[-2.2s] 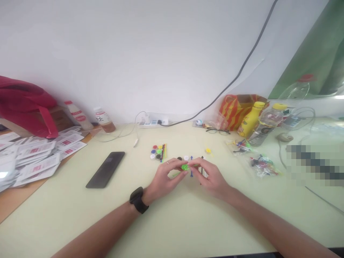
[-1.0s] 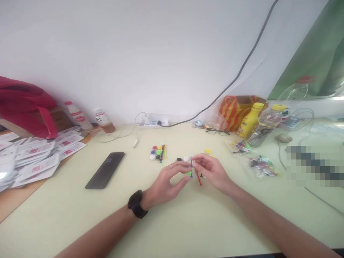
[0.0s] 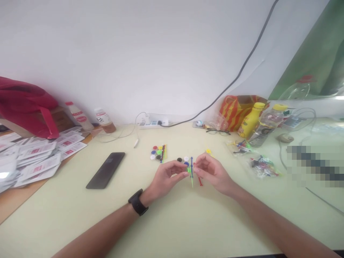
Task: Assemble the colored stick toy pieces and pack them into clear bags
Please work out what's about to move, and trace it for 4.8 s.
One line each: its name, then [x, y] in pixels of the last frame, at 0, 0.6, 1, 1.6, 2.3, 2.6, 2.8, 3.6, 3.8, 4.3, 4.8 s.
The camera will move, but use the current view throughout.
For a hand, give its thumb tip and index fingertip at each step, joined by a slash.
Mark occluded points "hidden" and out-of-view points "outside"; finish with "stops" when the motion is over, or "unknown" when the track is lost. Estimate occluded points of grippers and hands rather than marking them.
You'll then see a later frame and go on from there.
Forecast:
green spinner toy: [190, 170] [190, 169] [189, 169] [190, 171] [188, 168] [189, 169] [190, 172] [197, 156] [202, 151] stops
left hand: [189, 175]/[188, 169] [189, 173]/[188, 168] [188, 173]/[188, 168] [189, 174]/[189, 169] [187, 171]/[186, 166] [189, 174]/[188, 168] [190, 178]/[189, 171] [186, 171]/[185, 163] [183, 170]/[184, 165] [183, 172]/[187, 163] [185, 176]/[191, 168]
right hand: [196, 169]/[197, 166] [198, 166]/[196, 153] [199, 165]/[209, 183] [193, 173]/[193, 167] [199, 166]/[212, 184] [194, 170]/[196, 167] [192, 173]/[192, 170] [199, 160]/[199, 160] [205, 151]/[205, 152] stops

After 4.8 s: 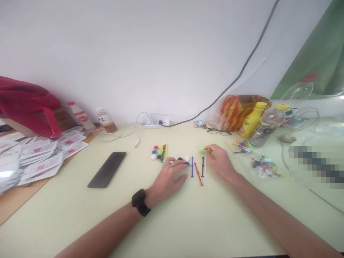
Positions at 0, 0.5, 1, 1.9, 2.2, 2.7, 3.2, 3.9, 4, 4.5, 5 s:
blue round base: [187, 164] [186, 169] [187, 172] [184, 166] [186, 167] [186, 169] [186, 171] [189, 171] [189, 172] [187, 168] [187, 168]
blue arrow stick: [192, 167] [192, 167] [193, 171] [185, 172] [183, 171] [185, 171] [186, 172] [189, 173] [188, 176] [189, 171] [189, 170]
right hand: [208, 152]/[204, 151] [200, 160]/[196, 160] [195, 168]/[193, 172] [195, 170]/[188, 172] [196, 170]/[190, 168] [195, 166]/[193, 168] [194, 167]/[192, 167] [196, 164]/[193, 163] [195, 164]/[193, 162] [199, 166]/[192, 154] [198, 164]/[200, 174]

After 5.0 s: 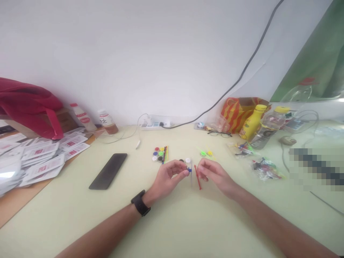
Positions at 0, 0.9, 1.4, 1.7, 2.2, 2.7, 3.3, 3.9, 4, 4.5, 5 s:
blue round base: [190, 171] [191, 173] [191, 171] [188, 167] [185, 165] [189, 168] [191, 171] [191, 172] [193, 168] [203, 143] [196, 154]
blue arrow stick: [191, 172] [193, 175] [193, 173] [190, 169] [186, 165] [191, 170] [192, 173] [191, 174] [192, 168] [202, 141] [195, 153]
left hand: [189, 173]/[188, 170] [191, 176]/[189, 173] [192, 176]/[189, 173] [188, 171]/[188, 166] [184, 167]/[185, 162] [188, 173]/[187, 167] [190, 178]/[188, 171] [191, 178]/[189, 172] [190, 176]/[189, 167] [181, 171]/[183, 170] [180, 173]/[183, 170]
right hand: [200, 167]/[202, 176] [203, 166]/[199, 177] [199, 168]/[200, 170] [201, 163]/[200, 163] [201, 166]/[198, 164] [199, 170]/[195, 167] [197, 174]/[193, 170] [197, 174]/[191, 172] [198, 171]/[194, 170] [206, 146]/[204, 144] [198, 157]/[195, 156]

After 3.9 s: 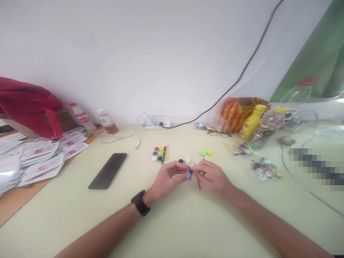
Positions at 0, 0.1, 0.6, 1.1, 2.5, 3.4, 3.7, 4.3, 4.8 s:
blue round base: [191, 171] [192, 168] [203, 143] [196, 154] stops
blue arrow stick: [191, 173] [192, 168] [202, 140] [194, 152] stops
red round base: hidden hidden [179, 167] [178, 165] [185, 170] [178, 161] [184, 167] [187, 171] [188, 171]
red arrow stick: [198, 181] [198, 181] [198, 181] [198, 181] [186, 171] [181, 160] [185, 169] [188, 171] [189, 174]
black arrow stick: [203, 175] [203, 175] [203, 175] [203, 175] hidden [183, 176] [192, 180] stops
left hand: [191, 177]/[189, 171] [190, 175]/[188, 167] [181, 170]/[183, 169] [179, 172]/[183, 169] [189, 172]/[189, 171] [179, 161]/[179, 160] [185, 169]/[187, 165] [186, 174]/[190, 171] [189, 177]/[191, 164]
right hand: [196, 174]/[191, 172] [198, 171]/[193, 169] [205, 145]/[203, 144] [198, 156]/[195, 155] [194, 168]/[193, 165] [194, 179]/[186, 186] [196, 168]/[194, 161] [196, 169]/[194, 172] [196, 169]/[194, 168]

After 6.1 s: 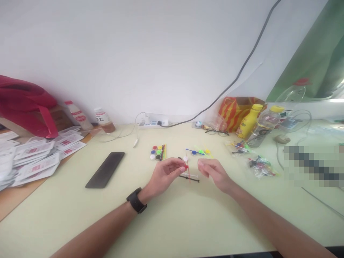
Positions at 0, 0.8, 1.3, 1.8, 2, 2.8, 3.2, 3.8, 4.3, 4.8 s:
red round base: [187, 167] [188, 168] [188, 170] [198, 156] [209, 145] hidden hidden hidden hidden hidden
red arrow stick: [188, 168] [190, 170] [190, 171] [199, 156] [209, 143] hidden hidden hidden hidden hidden
white round base: [185, 158] [185, 158] [185, 158] [185, 158] [185, 158] [185, 158] [185, 158] [185, 158] [185, 158] [184, 170]
white arrow stick: [191, 176] [191, 176] [191, 176] [191, 176] [191, 176] [191, 176] [185, 177] [197, 164] [198, 163] [194, 170]
left hand: [185, 169]/[186, 165] [187, 171]/[187, 167] [188, 173]/[188, 169] [185, 170]/[185, 160] [181, 168]/[183, 160] [182, 171]/[182, 158] [180, 168]/[184, 163] [177, 166]/[179, 164] [181, 172]/[183, 159] [184, 172]/[185, 170]
right hand: [200, 162]/[209, 178] [198, 163]/[196, 148] [193, 167]/[195, 166] [199, 159]/[197, 159] [211, 148]/[209, 148] [194, 172]/[194, 173] [194, 174]/[192, 178] [198, 165]/[196, 169] [196, 162]/[190, 164] [194, 171]/[190, 173]

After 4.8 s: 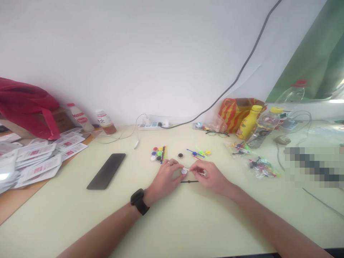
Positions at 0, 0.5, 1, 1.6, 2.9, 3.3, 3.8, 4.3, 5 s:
white arrow stick: [195, 171] [184, 170] [187, 170] [190, 168] [190, 175] [190, 174] [189, 173] [186, 173] [189, 171]
right hand: [194, 173]/[190, 175] [193, 169]/[188, 164] [192, 171]/[191, 167] [195, 166]/[195, 166] [194, 164]/[192, 160] [199, 164]/[195, 150] [197, 164]/[192, 156] [197, 168]/[193, 150] [198, 166]/[194, 177]

